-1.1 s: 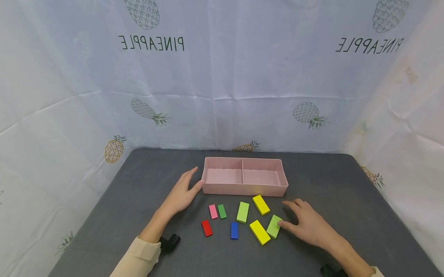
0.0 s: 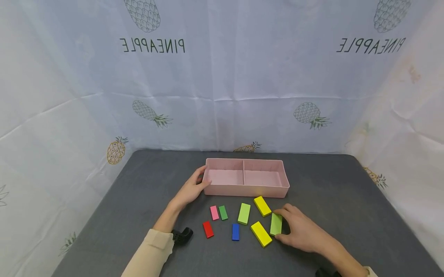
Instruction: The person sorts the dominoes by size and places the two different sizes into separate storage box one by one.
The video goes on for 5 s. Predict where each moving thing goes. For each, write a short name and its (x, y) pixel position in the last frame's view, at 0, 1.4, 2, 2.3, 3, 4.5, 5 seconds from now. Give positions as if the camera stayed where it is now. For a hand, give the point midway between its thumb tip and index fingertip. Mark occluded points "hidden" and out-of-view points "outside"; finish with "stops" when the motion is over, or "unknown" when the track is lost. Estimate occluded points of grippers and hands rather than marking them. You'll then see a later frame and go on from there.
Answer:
large light green domino: (276, 224) (267, 183) (260, 171) (257, 169) (253, 174) (249, 178) (249, 178)
right hand: (275, 228) (267, 186) (260, 172) (257, 172) (252, 175) (260, 174) (264, 181)

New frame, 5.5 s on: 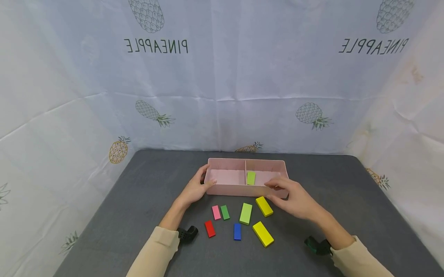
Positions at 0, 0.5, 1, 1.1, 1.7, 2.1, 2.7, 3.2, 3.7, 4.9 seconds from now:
large yellow domino: (264, 206) (264, 206) (264, 207) (264, 208) (266, 214) (268, 211) (267, 204) (266, 190) (264, 178) (261, 175)
right hand: (268, 194) (265, 207) (263, 212) (264, 214) (262, 218) (264, 216) (263, 208) (263, 195) (260, 181) (258, 177)

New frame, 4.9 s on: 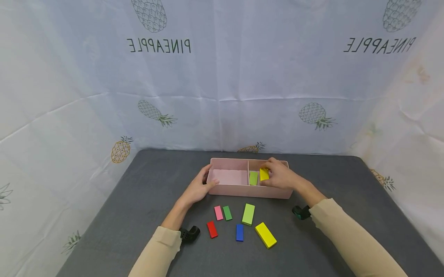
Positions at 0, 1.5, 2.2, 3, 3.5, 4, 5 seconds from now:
large light green domino: (248, 214) (248, 214) (248, 214) (248, 214) (248, 215) (249, 215) (260, 206)
right hand: (261, 178) (264, 176) (256, 195) (245, 216) (245, 219) (245, 219) (256, 209)

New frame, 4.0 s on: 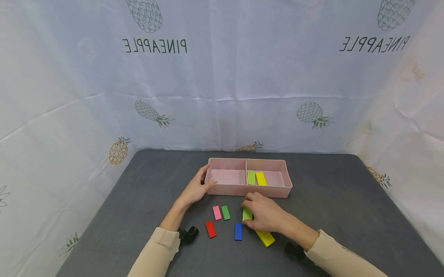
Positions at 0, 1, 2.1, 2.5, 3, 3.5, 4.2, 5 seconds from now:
large light green domino: (247, 215) (258, 205) (269, 182) (272, 173) (273, 170) (272, 172) (271, 174) (270, 179)
right hand: (243, 219) (254, 209) (266, 184) (270, 175) (270, 172) (270, 174) (267, 177) (270, 171)

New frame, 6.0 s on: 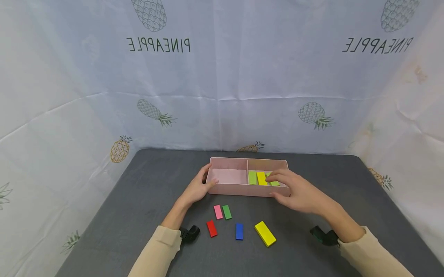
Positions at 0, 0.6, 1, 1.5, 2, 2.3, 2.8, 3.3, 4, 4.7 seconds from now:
large yellow domino: (265, 234) (265, 234) (265, 234) (265, 234) (265, 234) (265, 233) (264, 229) (269, 212) (275, 190) (277, 172)
right hand: (271, 191) (266, 206) (263, 219) (260, 234) (260, 241) (260, 239) (260, 234) (266, 217) (271, 195) (274, 174)

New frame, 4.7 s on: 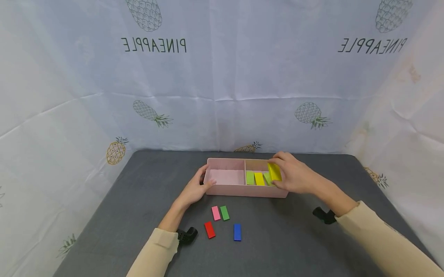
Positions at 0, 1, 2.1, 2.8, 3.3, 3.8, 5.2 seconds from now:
right hand: (271, 175) (275, 176) (274, 180) (275, 179) (274, 180) (274, 176) (284, 178)

